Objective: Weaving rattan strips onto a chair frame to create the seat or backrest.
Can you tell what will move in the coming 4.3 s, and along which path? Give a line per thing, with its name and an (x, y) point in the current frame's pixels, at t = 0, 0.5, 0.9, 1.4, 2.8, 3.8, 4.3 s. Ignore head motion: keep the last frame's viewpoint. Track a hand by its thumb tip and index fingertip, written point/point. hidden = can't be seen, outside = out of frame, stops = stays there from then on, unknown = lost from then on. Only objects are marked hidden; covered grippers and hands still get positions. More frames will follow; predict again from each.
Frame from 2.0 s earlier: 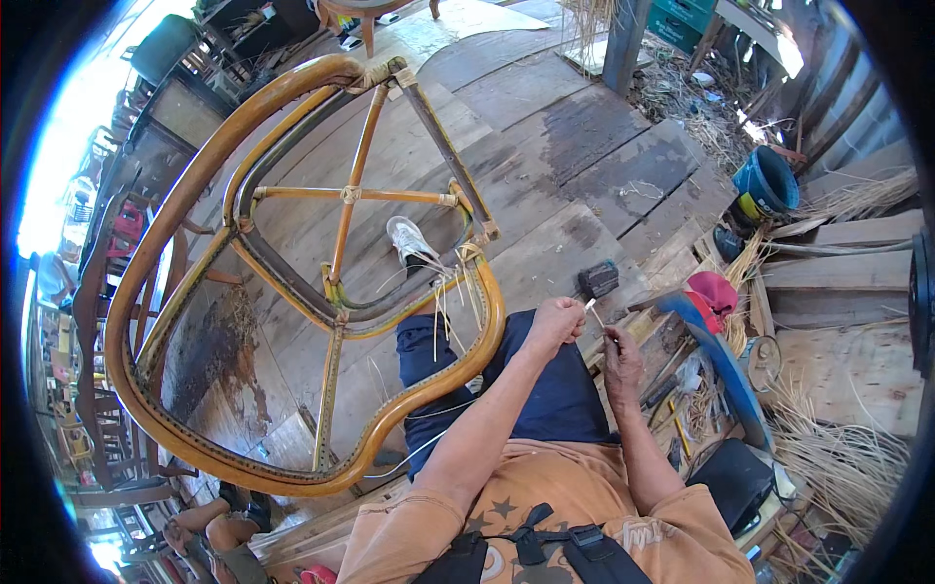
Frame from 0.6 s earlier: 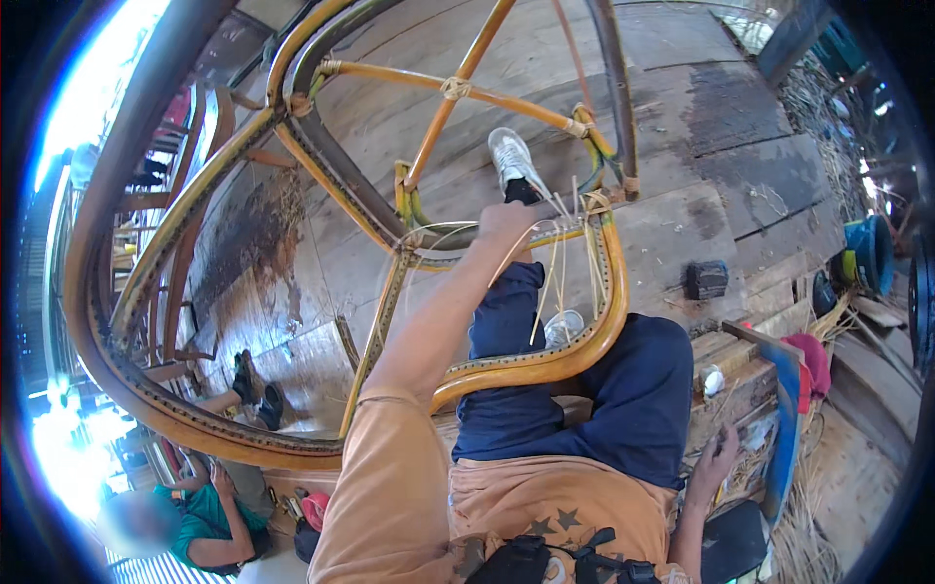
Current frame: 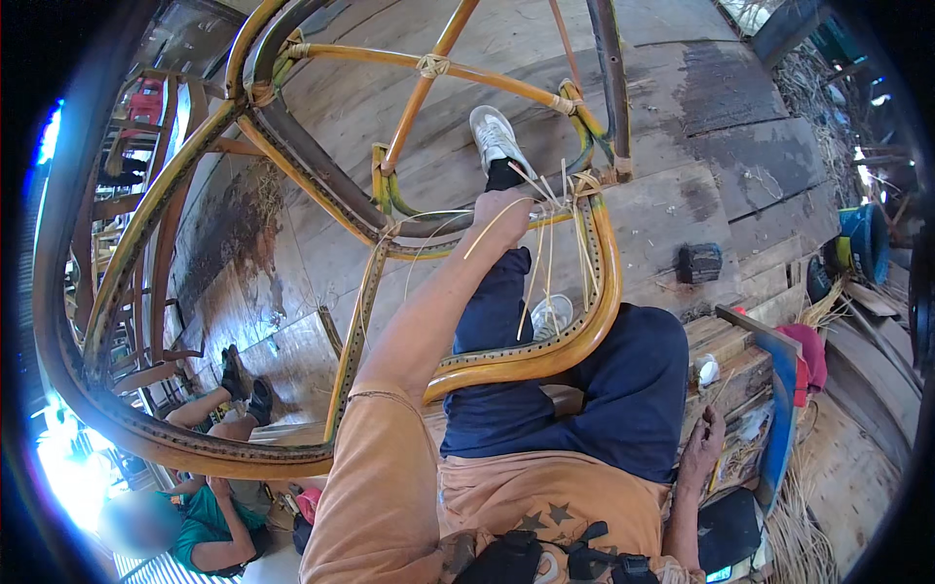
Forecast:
long thin rattan strip: (460, 213) (463, 210) (465, 197) (469, 185) (469, 165) (485, 191) (490, 200)
left hand: (519, 214)/(520, 213) (524, 215)/(524, 215) (523, 206)/(521, 206) (527, 205)/(526, 204) (514, 198)/(502, 193) (504, 209)/(503, 215) (536, 237)/(534, 234)
right hand: (703, 423)/(710, 408) (703, 423)/(706, 410) (704, 419)/(705, 410) (706, 420)/(705, 409) (723, 476)/(726, 471) (733, 473)/(735, 470) (743, 466)/(742, 461)

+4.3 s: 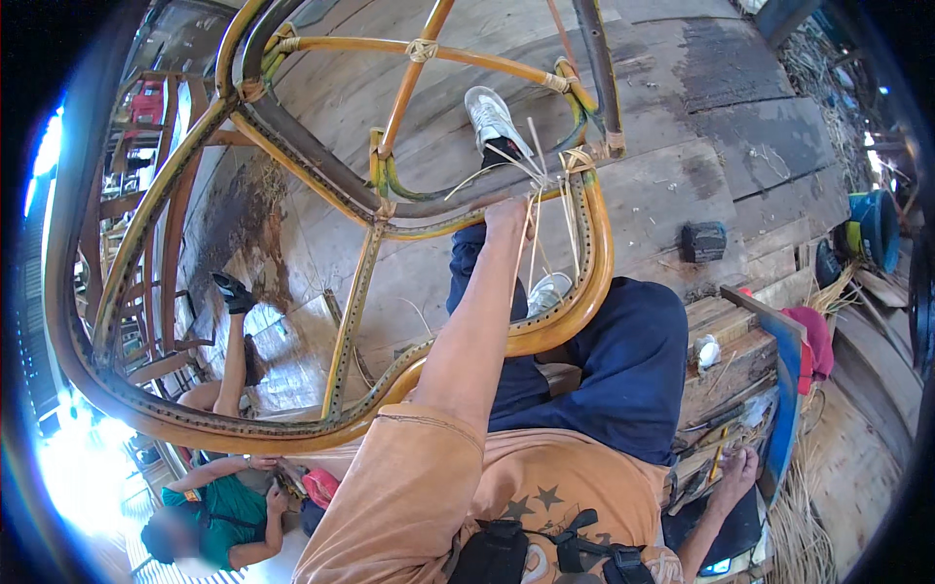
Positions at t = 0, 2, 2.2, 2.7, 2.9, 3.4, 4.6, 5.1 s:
long thin rattan strip: (475, 178) (554, 255) (557, 258) (555, 265) (560, 260) (555, 247) (519, 236) (467, 227)
left hand: (523, 213)/(522, 209) (538, 197)/(545, 205) (541, 197)/(547, 205) (541, 199)/(547, 206) (544, 194)/(548, 202) (545, 194)/(549, 200) (516, 192)/(516, 196) (502, 179)/(499, 174)
right hand: (741, 448)/(740, 443) (540, 175)/(537, 175) (545, 178)/(542, 178) (538, 183)/(538, 182) (537, 181)/(539, 179) (550, 174)/(552, 176) (674, 182)/(675, 159) (691, 465)/(697, 458)

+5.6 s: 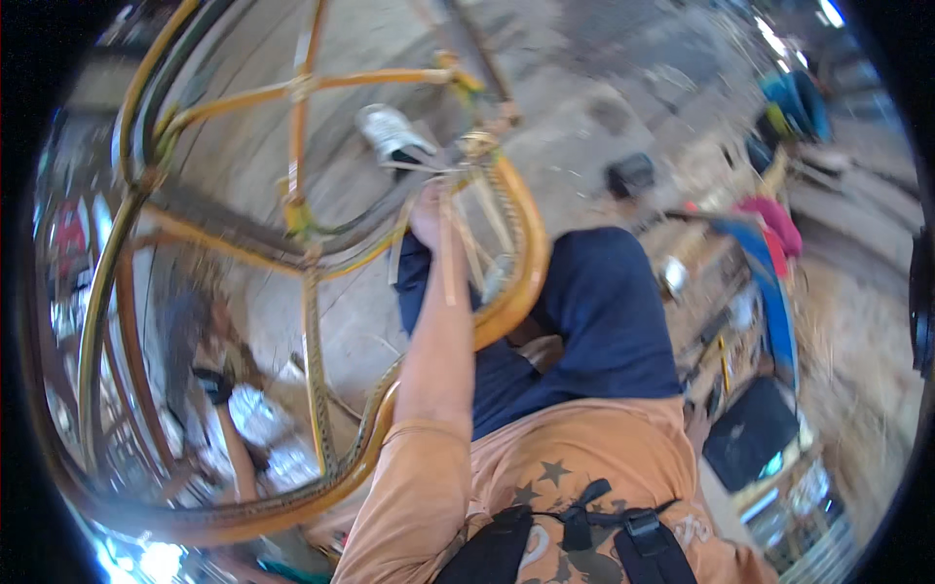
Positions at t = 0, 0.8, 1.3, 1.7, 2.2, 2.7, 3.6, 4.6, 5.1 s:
long thin rattan strip: (406, 240) (431, 227) (436, 232) (448, 243) (444, 227) (480, 248) (432, 242) (409, 245) (395, 247)
metal snips with black handles: hidden hidden (481, 149) (462, 165) (458, 134) (406, 194) (452, 203) (624, 213) (695, 398)
left hand: (443, 189)/(444, 187) (428, 189)/(426, 186) (427, 189)/(423, 186) (430, 190)/(426, 190) (431, 193)/(427, 189) (454, 183)/(453, 179) (433, 189)/(431, 188) (424, 197)/(422, 190) (400, 198)/(398, 195)
right hand: (686, 419)/(694, 401) (684, 348)/(690, 329) (495, 155)/(495, 139) (477, 160)/(476, 153) (445, 145)/(449, 127) (394, 174)/(413, 196) (439, 197)/(464, 202) (623, 232)/(614, 233) (664, 420)/(681, 406)

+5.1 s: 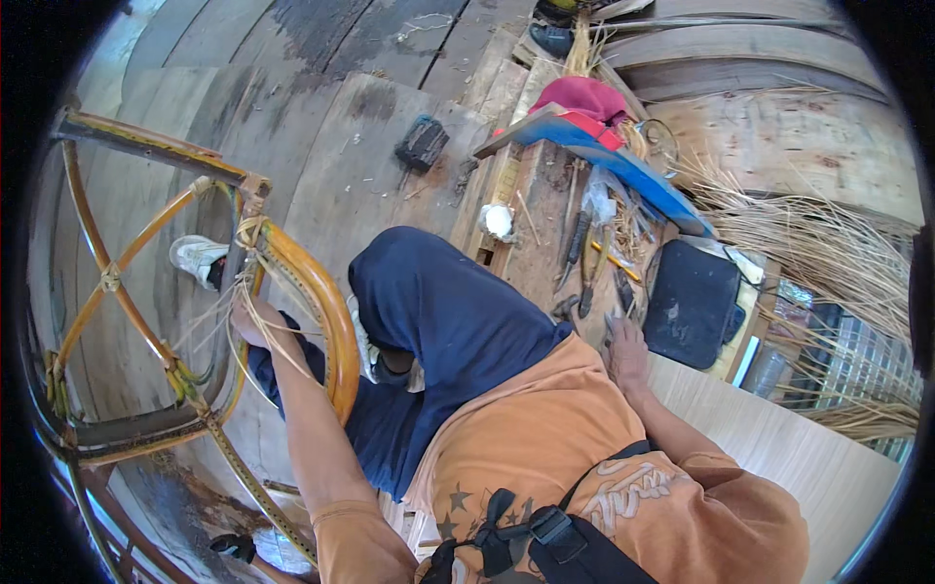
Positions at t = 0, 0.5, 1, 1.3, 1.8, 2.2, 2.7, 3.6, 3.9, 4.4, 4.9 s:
long thin rattan strip: (270, 336) (282, 318) (295, 319) (290, 330) (292, 330) (291, 328) (295, 315) (268, 311) (278, 349) (313, 350) (342, 362)
metal snips with black handles: (625, 310) hidden hidden hidden hidden hidden hidden (621, 322) (624, 302) (644, 295) (668, 287)
small hammer: (570, 312) (447, 273) (277, 223) (270, 241) (264, 225) (269, 248) (305, 152) hidden hidden hidden hidden
left hand: (248, 292)/(247, 289) (263, 278)/(261, 281) (254, 278)/(262, 277) (248, 287)/(254, 290) (248, 284)/(256, 289) (249, 285)/(254, 289) (258, 282)/(260, 285) (272, 317)/(281, 318) (290, 368)/(303, 368) (325, 369)/(330, 364) (357, 382)/(370, 382)
right hand: (607, 345)/(616, 322) (616, 261)/(610, 245) (297, 223)/(323, 202) (280, 237)/(306, 213) (279, 232)/(304, 212) (277, 243)/(299, 220) (310, 173)/(334, 172) (622, 370)/(624, 368) (614, 320)/(618, 312) (622, 331)/(629, 318) (660, 292)/(655, 291)

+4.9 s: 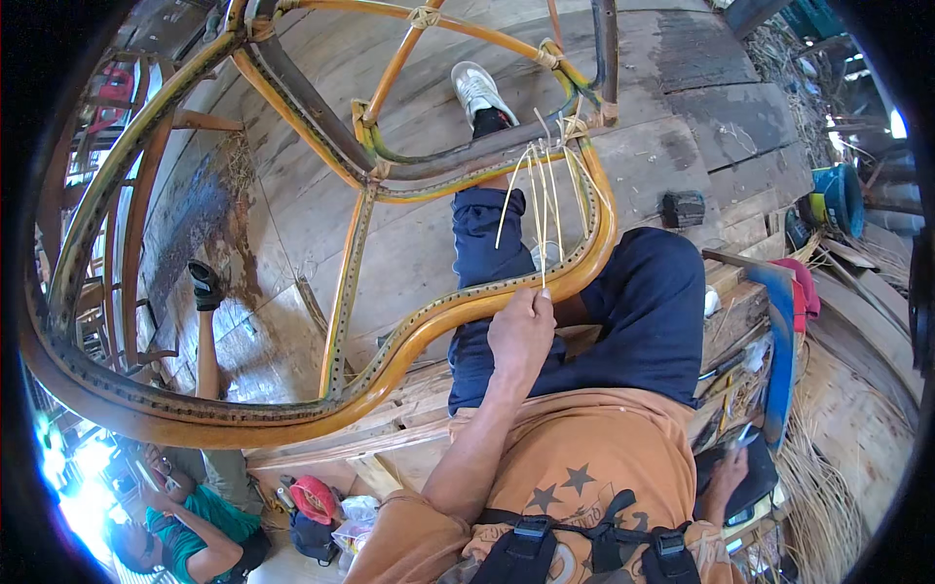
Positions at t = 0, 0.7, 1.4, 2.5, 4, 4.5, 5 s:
long thin rattan strip: (544, 270) (545, 286) (549, 288) hidden hidden (496, 214) (561, 275)
metal snips with black handles: (738, 445) (683, 374) (674, 362) (652, 314) hidden hidden hidden
bunch of short rattan strips: (552, 193) (552, 193) (552, 193) (552, 193) (574, 125) (510, 75) (514, 150)
left hand: (542, 294)/(541, 304) (545, 307)/(549, 328) (550, 308)/(560, 327) (513, 309)/(519, 323) (515, 160)/(504, 146) (515, 63)/(518, 80) (494, 145)/(495, 151)
right hand: (731, 444)/(727, 442) (670, 394)/(664, 372) (658, 372)/(654, 367) (641, 321)/(660, 326) (578, 141)/(586, 152) (556, 95)/(555, 85) (545, 132)/(544, 135)

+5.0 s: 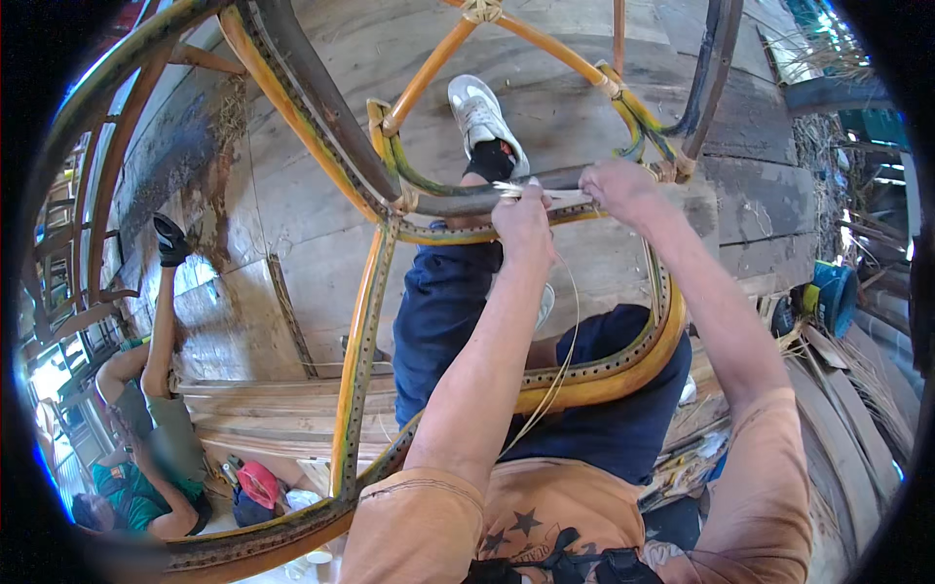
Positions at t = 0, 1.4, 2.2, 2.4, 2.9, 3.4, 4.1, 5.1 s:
long thin rattan strip: (567, 350) (386, 553) (524, 480) (544, 466) (630, 442) (621, 409) (638, 454) (552, 458)
metal snips with black handles: hidden hidden (685, 527) (685, 527) (685, 527) (664, 496) (743, 528) (650, 537)
bunch of short rattan strips: (552, 194) (623, 198) stops
left hand: (534, 185)/(532, 192) (253, 496)/(298, 441) (553, 499)/(556, 478) (641, 442)/(629, 450) (623, 445)/(617, 436) (603, 432)/(608, 414) (585, 475)/(580, 470) (484, 490)/(485, 484)
right hand: (594, 186)/(589, 186) (613, 141)/(628, 113) (668, 436)/(668, 426) (637, 434)/(633, 417) (658, 442)/(654, 434) (653, 486)/(661, 484) (725, 435)/(706, 424) (583, 475)/(578, 462)

